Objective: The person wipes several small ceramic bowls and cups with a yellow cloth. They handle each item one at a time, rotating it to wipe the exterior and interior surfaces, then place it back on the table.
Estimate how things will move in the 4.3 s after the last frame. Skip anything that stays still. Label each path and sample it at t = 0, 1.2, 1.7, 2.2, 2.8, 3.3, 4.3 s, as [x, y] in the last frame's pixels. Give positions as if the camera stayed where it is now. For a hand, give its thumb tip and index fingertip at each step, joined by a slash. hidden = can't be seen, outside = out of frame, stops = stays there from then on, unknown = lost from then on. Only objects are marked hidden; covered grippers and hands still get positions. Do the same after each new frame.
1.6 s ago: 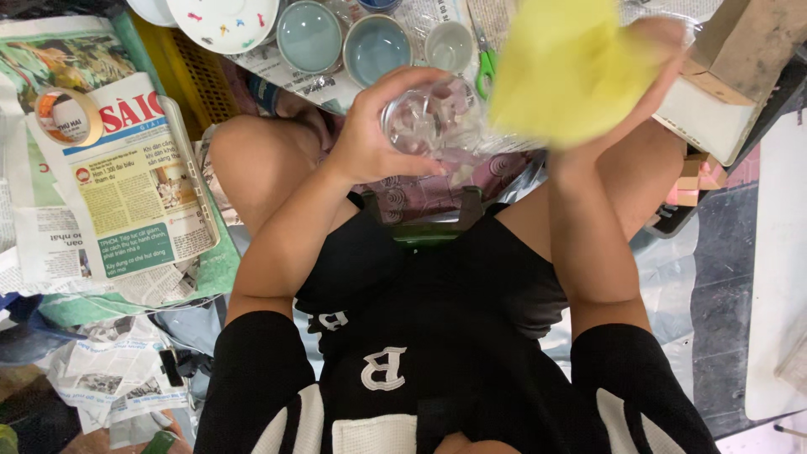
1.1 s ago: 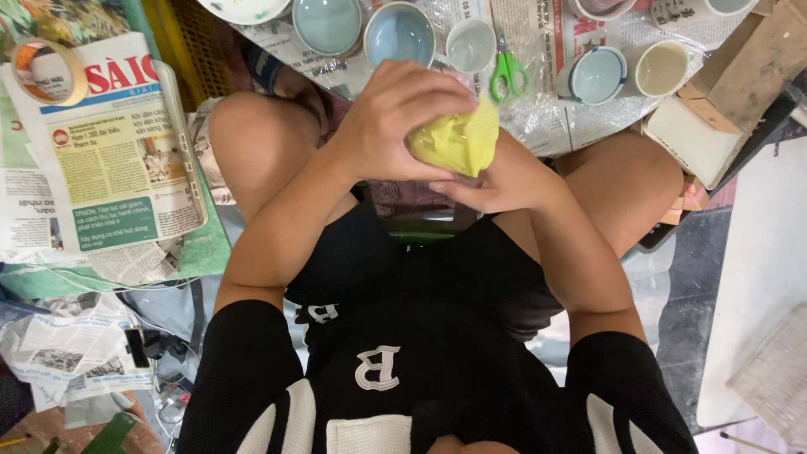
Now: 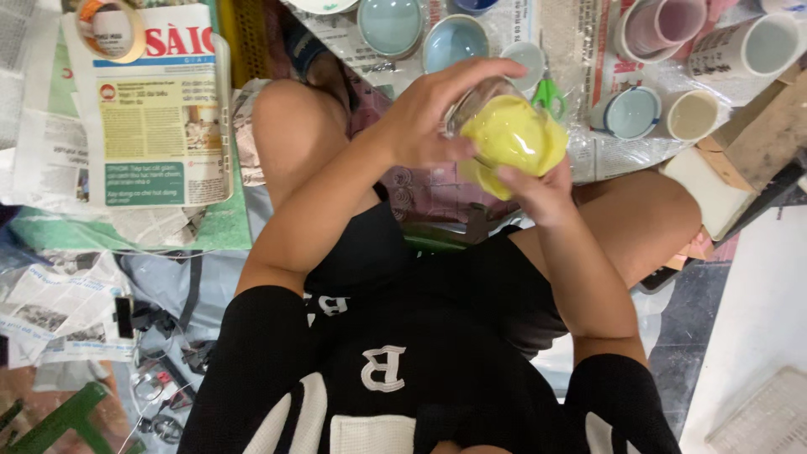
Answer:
yellow cloth: [514, 141] [493, 148] [483, 145] [496, 145] [498, 141] [496, 142] [483, 112]
clear drinking glass: [494, 124] [480, 137] [480, 132] [489, 136] [484, 129] [490, 120] [456, 60]
left hand: [465, 152]/[509, 79] [459, 151]/[482, 91] [463, 126]/[484, 86] [469, 159]/[495, 96] [478, 115]/[491, 75] [461, 149]/[505, 79] [462, 118]/[456, 4]
right hand: [500, 169]/[502, 115] [492, 194]/[472, 152] [459, 184]/[451, 156] [480, 186]/[474, 154] [478, 196]/[476, 125] [547, 161]/[495, 108] [498, 135]/[500, 100]

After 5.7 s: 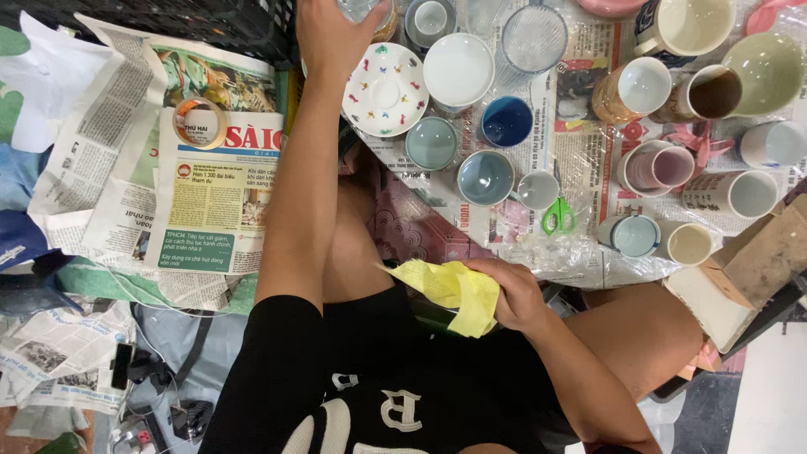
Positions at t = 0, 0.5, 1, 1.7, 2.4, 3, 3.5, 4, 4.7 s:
yellow cloth: [454, 290] [454, 285] [492, 266] [680, 216] [544, 252] [518, 243] [521, 260] [527, 222] [526, 230]
clear drinking glass: [362, 10] hidden hidden hidden [392, 69] hidden hidden hidden hidden
small plain white cup: [537, 190] [537, 190] [537, 190] [537, 197] [501, 226] [499, 274] [501, 277] [507, 243] [504, 248]
right hand: [484, 279]/[468, 262] [486, 273]/[468, 255] [521, 263]/[527, 242] [713, 246]/[732, 230] [553, 259]/[567, 237] [501, 333]/[527, 245] [495, 313]/[492, 274] [513, 259]/[534, 237] [515, 271]/[538, 249]

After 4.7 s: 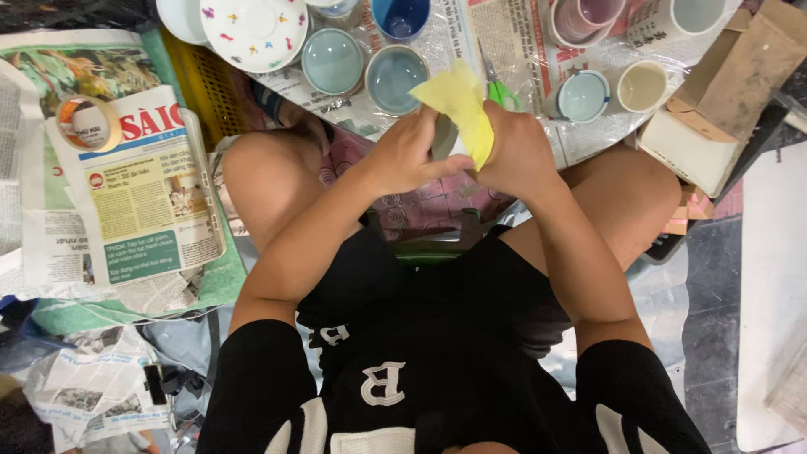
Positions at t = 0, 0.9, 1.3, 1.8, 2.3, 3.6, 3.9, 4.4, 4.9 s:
yellow cloth: [462, 107] [497, 184] [472, 146] [462, 112] [446, 107] [555, 80] [551, 83] [614, 65] [632, 66]
small plain white cup: [445, 136] [477, 198] [453, 166] [444, 134] [433, 128] [383, 61] [398, 67] stops
left hand: [469, 165]/[455, 94] [481, 211]/[507, 174] [466, 203]/[474, 133] [467, 168]/[444, 97] [464, 129]/[440, 98] [404, 84]/[388, 23] [410, 90]/[405, 34] [410, 96]/[398, 37] [415, 101]/[395, 31]
right hand: [462, 158]/[480, 125] [489, 239]/[462, 207] [453, 201]/[444, 157] [439, 156]/[447, 109] [449, 133]/[464, 96] [591, 62]/[587, 37] [585, 64]/[580, 41] [670, 43]/[664, 16] [707, 47]/[700, 19]

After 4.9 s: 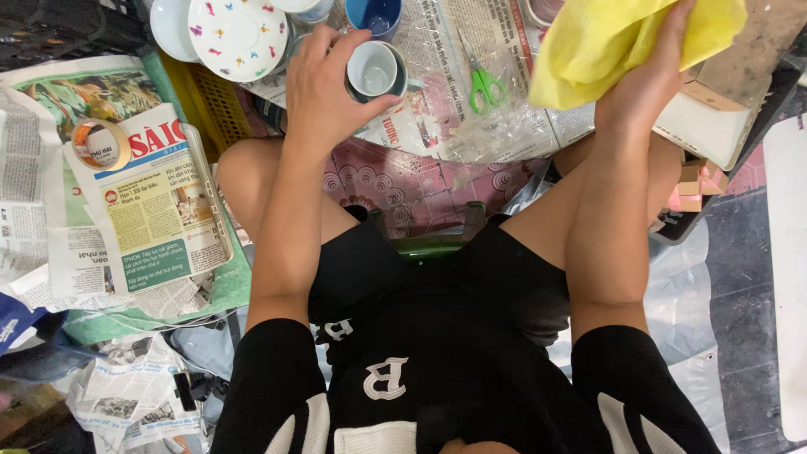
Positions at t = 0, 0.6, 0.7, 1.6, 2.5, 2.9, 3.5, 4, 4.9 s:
yellow cloth: [618, 44] [665, 52] [663, 58] [566, 46] [450, 160] [435, 199] [429, 148] [442, 187] [440, 178]
white cup with blue stripes: [565, 76] [565, 76] [565, 76] [448, 102] [429, 140] [411, 170] [409, 143] [418, 141] [423, 144]
left hand: [395, 99]/[366, 32] [519, 125]/[525, 65] [537, 113]/[539, 44] [449, 131]/[451, 69] [428, 123]/[437, 119] [410, 185]/[418, 133] [403, 97]/[436, 128] [413, 130]/[420, 114] [417, 116]/[429, 128]
right hand: [691, 17]/outside [741, 41]/[744, 27] [736, 40]/[730, 26] [621, 7]/outside [454, 162]/[430, 153] [443, 173]/[414, 157] [448, 171]/[433, 162] [436, 161]/[421, 148] [436, 180]/[431, 159]

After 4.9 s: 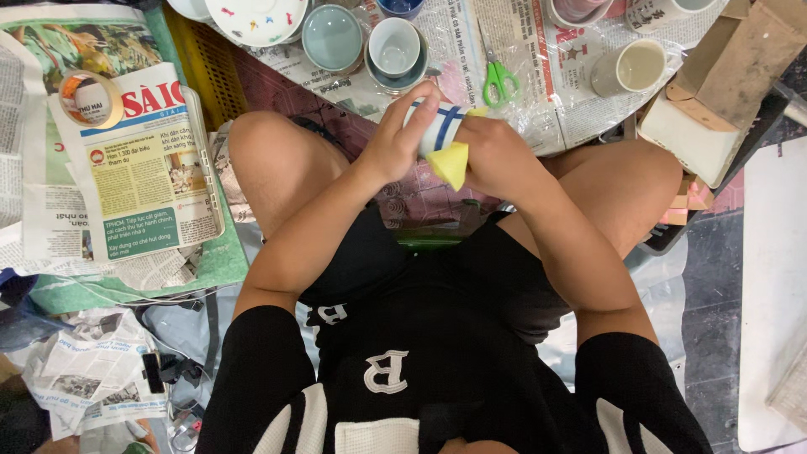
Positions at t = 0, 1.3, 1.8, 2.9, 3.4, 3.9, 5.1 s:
yellow cloth: [449, 164] [459, 167] [477, 153] [547, 69] [449, 116] [474, 130] [451, 128]
white cup with blue stripes: [436, 127] [430, 108] [444, 127] [437, 99] [434, 89] [440, 123] [424, 93]
left hand: [433, 98]/[442, 113] [423, 81]/[446, 84] [449, 127]/[448, 92] [421, 108]/[439, 62] [436, 92]/[446, 66] [462, 152]/[458, 91] [423, 79]/[448, 67]
right hand: [444, 167]/[442, 145] [457, 149]/[449, 130] [448, 158]/[441, 137] [607, 35]/[609, 16] [464, 141]/[456, 113] [455, 141]/[449, 105] [457, 132]/[459, 106]

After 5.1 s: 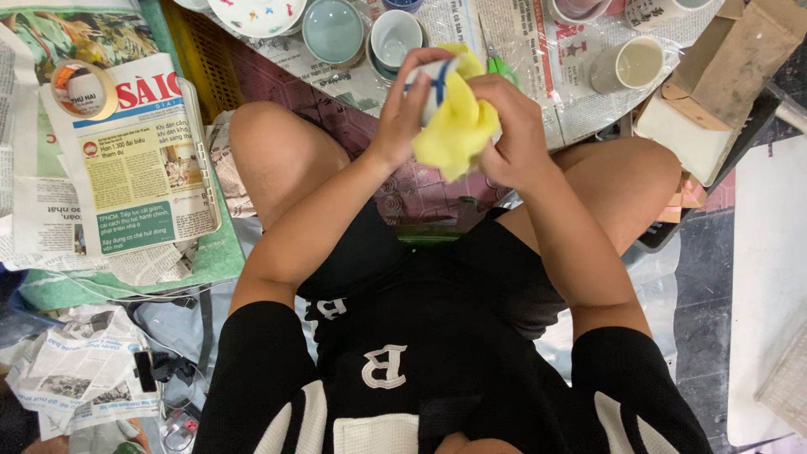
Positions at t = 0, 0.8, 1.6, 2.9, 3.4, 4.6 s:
yellow cloth: [456, 124] [492, 119] [643, 42] [796, 100] [800, 117] [668, 24]
white cup with blue stripes: [431, 88] [451, 116] [421, 46] outside outside hidden
cream cup with blue pattern: [632, 64] [632, 64] [632, 64] [632, 64] [632, 64] [413, 45]
left hand: [429, 74]/[454, 62] [464, 123]/[459, 79] [421, 79]/outside outside [639, 96]/[677, 16] [380, 55]/[382, 28]
right hand: [462, 129]/[465, 102] [447, 137]/[447, 116] [671, 22]/[673, 9] outside [806, 132]/[806, 94] [684, 20]/[683, 1]

